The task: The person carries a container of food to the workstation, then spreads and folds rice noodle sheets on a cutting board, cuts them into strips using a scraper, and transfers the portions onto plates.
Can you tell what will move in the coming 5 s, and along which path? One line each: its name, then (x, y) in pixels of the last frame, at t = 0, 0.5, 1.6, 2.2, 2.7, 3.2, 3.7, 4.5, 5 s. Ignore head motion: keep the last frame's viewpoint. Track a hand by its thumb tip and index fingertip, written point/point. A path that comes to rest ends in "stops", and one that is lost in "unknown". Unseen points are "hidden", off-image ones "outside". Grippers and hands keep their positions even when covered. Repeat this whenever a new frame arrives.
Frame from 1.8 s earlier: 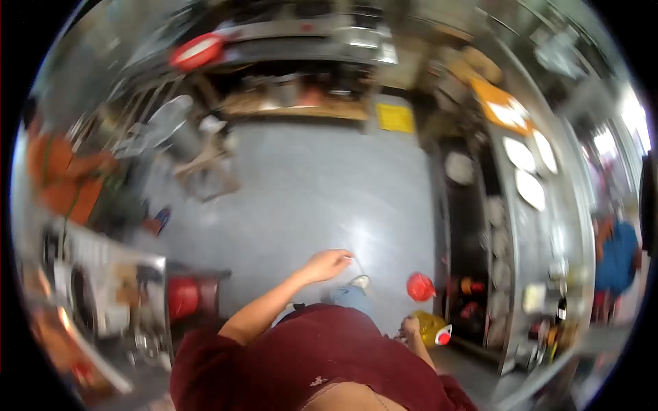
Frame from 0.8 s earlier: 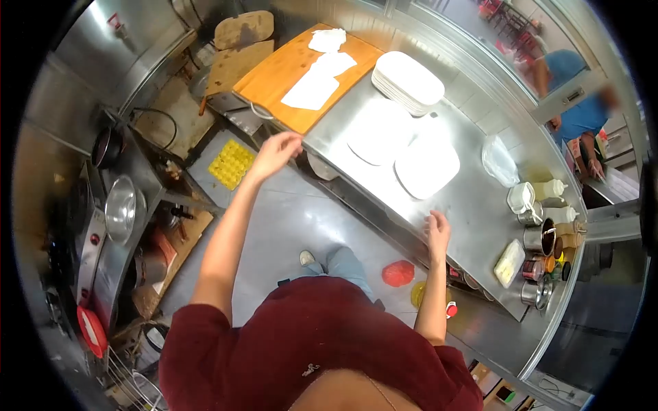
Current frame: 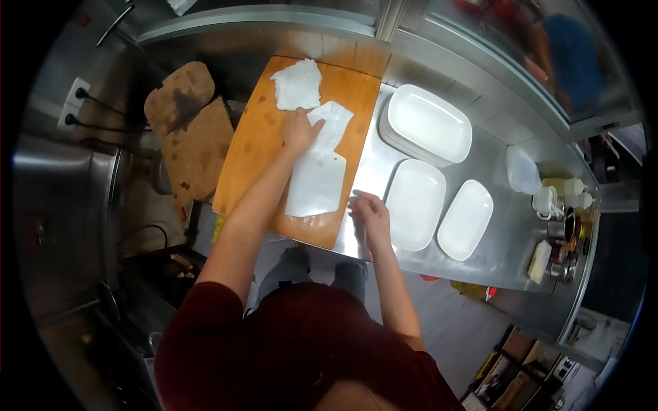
white plastic scraper: (316, 185) (313, 186) (359, 237) (354, 236) (350, 232) (405, 229) (395, 194) stops
small rice noodle sheet: (330, 124) (327, 129) (347, 125) (341, 129) stops
left hand: (320, 121)/(308, 114) (316, 117)/(310, 115) (332, 115)/(330, 114) (331, 114)/(321, 102) (324, 105)/(316, 98) (334, 117)/(330, 103) (299, 111)/(294, 98) (276, 81)/(277, 77) (291, 75)/(290, 74)
right hand: (363, 201)/(359, 196) (338, 178)/(350, 173) (393, 234)/(381, 227) (388, 235)/(377, 228) (387, 230)/(376, 223) (443, 233)/(436, 227) (443, 216)/(445, 220) (281, 85)/(290, 82) (296, 71)/(296, 73)

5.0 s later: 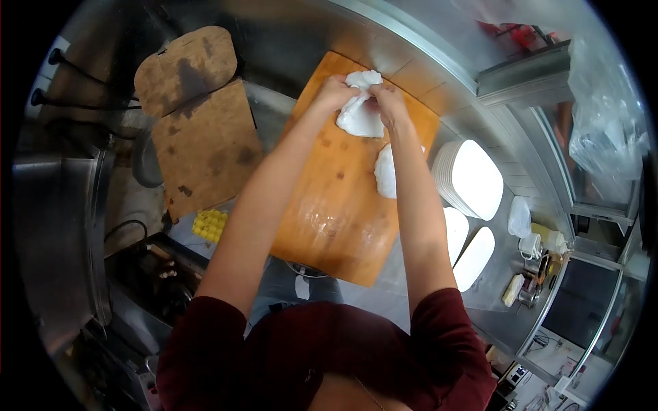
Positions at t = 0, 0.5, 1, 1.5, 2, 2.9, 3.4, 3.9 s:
large rice noodle sheet: (361, 106) (374, 110) (389, 125) (423, 115) (397, 167) (372, 222) (379, 239) (415, 176)
small rice noodle sheet: (388, 171) (388, 171) (388, 171) (388, 171) (388, 171) (389, 162) (392, 150) (366, 81)
left hand: (361, 91)/(354, 85) (377, 91)/(384, 91) (393, 112)/(387, 106) (338, 82)/(337, 82) (345, 122)/(344, 121) (358, 184)/(356, 171) (382, 259)/(389, 220) (393, 140)/(395, 94)
right hand: (368, 89)/(368, 90) (394, 98)/(387, 91) (413, 111)/(405, 107) (489, 153)/(485, 143) (442, 211)/(439, 200) (407, 151)/(413, 131) (406, 130)/(413, 131) (413, 125)/(397, 126)

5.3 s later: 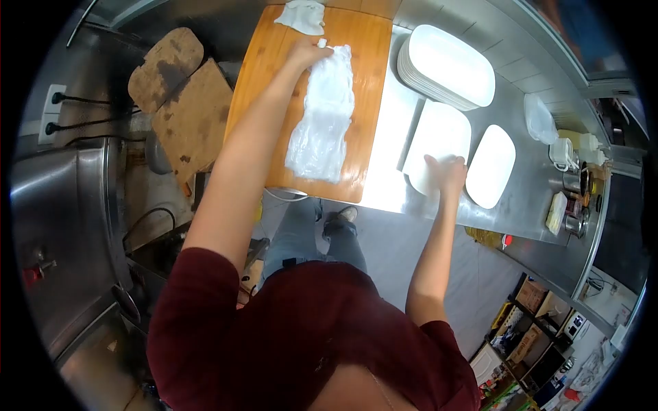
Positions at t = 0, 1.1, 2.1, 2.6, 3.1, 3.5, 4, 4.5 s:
white plastic scraper: (432, 144) (434, 139) (319, 30) (326, 35) (337, 56) (343, 40) (346, 59) (341, 72)
small rice noodle sheet: (301, 16) (306, 16) (283, 31) stops
left hand: (328, 52)/(319, 48) (301, 18)/(286, 11) (307, 85)/(307, 74) (308, 95)/(309, 85) (308, 97)/(308, 87) (307, 100)/(309, 91) (309, 98)/(311, 90) (306, 116)/(309, 109)
right hand: (428, 160)/(456, 162) (436, 144)/(466, 147) (359, 56)/(353, 43) (343, 52)/(332, 46) (341, 63)/(338, 62) (337, 57)/(336, 56) (327, 70)/(329, 68) (325, 79)/(327, 77)

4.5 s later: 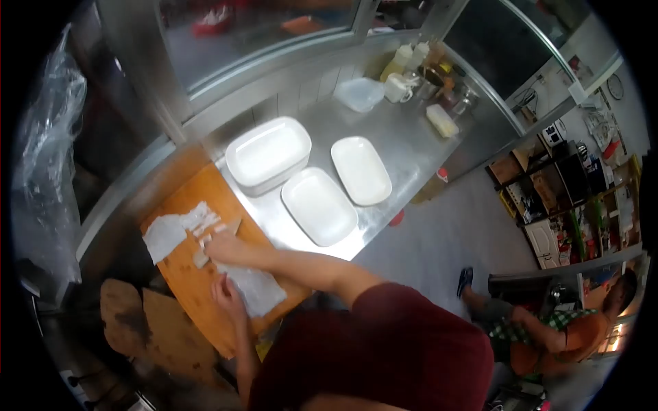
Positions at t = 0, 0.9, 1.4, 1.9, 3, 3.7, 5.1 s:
white plastic scraper: (215, 244) (215, 252) (225, 257) (239, 268) (243, 273) (251, 297) (255, 302)
left hand: (227, 280)/(225, 275) (234, 294)/(231, 289) (236, 297)/(233, 293) (243, 294)/(241, 291) (253, 304)/(249, 298) (249, 313)/(243, 308) (236, 333)/(233, 331)
right hand: (214, 249)/(214, 246) (225, 256)/(220, 257) (235, 268)/(234, 265) (238, 280)/(240, 278) (247, 293)/(249, 288) (255, 298)/(250, 296) (269, 308)/(266, 304)

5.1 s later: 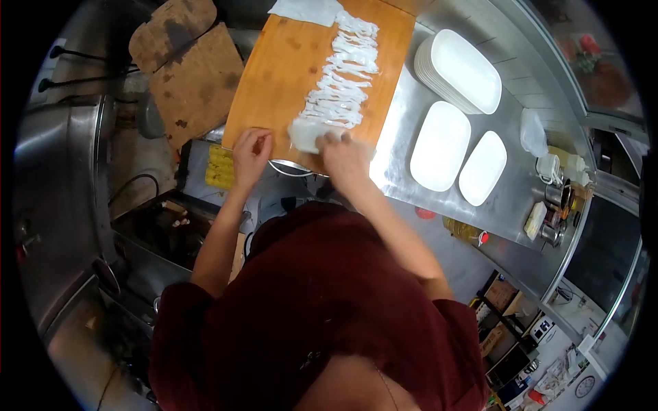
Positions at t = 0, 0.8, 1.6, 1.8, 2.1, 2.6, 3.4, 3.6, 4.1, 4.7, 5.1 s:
white plastic scraper: (325, 138) (351, 89) (354, 96) (352, 55) (404, 128) (481, 180) (447, 176) (424, 162) (417, 163) (416, 168) (370, 86)
large rice noodle sheet: (344, 78) (351, 53) (354, 49) (345, 49) (396, 114) (443, 145) stops
small rice noodle sheet: (305, 9) (305, 9) (305, 9) (305, 9) (305, 9) (305, 9) (305, 6) (305, 10) outside (324, 9) (330, 21)
left hand: (269, 138)/(269, 134) (266, 120)/(265, 116) (376, 33)/(367, 20) (372, 45)/(369, 30) (420, 114)/(413, 96) (442, 151)/(436, 121) (288, 2)/outside outside outside outside outside
right hand: (330, 156)/(331, 151) (361, 99)/(355, 94) (369, 101)/(374, 99) (366, 57)/(370, 55) (429, 128)/(427, 120) (488, 181)/(485, 176) (463, 185)/(463, 176) (441, 171)/(441, 164) (433, 174)/(434, 164) (432, 174)/(431, 161) (383, 91)/(380, 86)

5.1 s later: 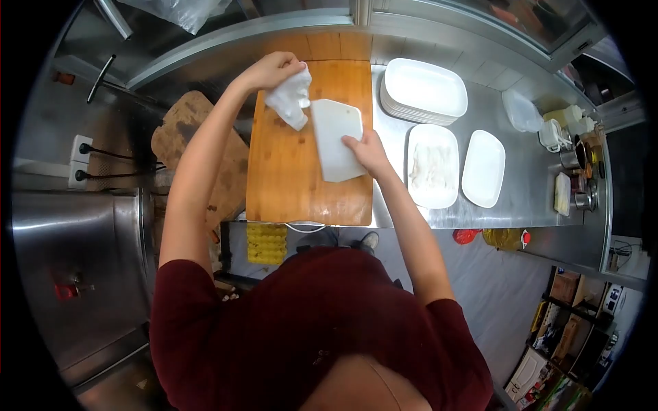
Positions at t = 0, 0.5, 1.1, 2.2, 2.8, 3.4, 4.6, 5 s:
white plastic scraper: (338, 139) (355, 161) (382, 146) (313, 133) (304, 130) (311, 147) (498, 228) (507, 236)
small rice noodle sheet: (291, 99) (284, 106) (311, 145) (298, 146) (298, 146) (298, 146) (358, 150) (340, 160)
left hand: (303, 67)/(292, 73) (295, 71)/(285, 76) (326, 187)/(328, 175) (318, 180)/(318, 169) (320, 180)/(319, 171) (318, 180)/(317, 171) (380, 131)/(376, 133) (435, 158)/(431, 151)
right hand: (349, 139)/(348, 135) (361, 156)/(362, 153) (386, 152)/(387, 145) (314, 138)/(312, 135) (309, 141)/(309, 139) (312, 149)/(310, 147) (500, 238)/(502, 234) (511, 246)/(511, 241)

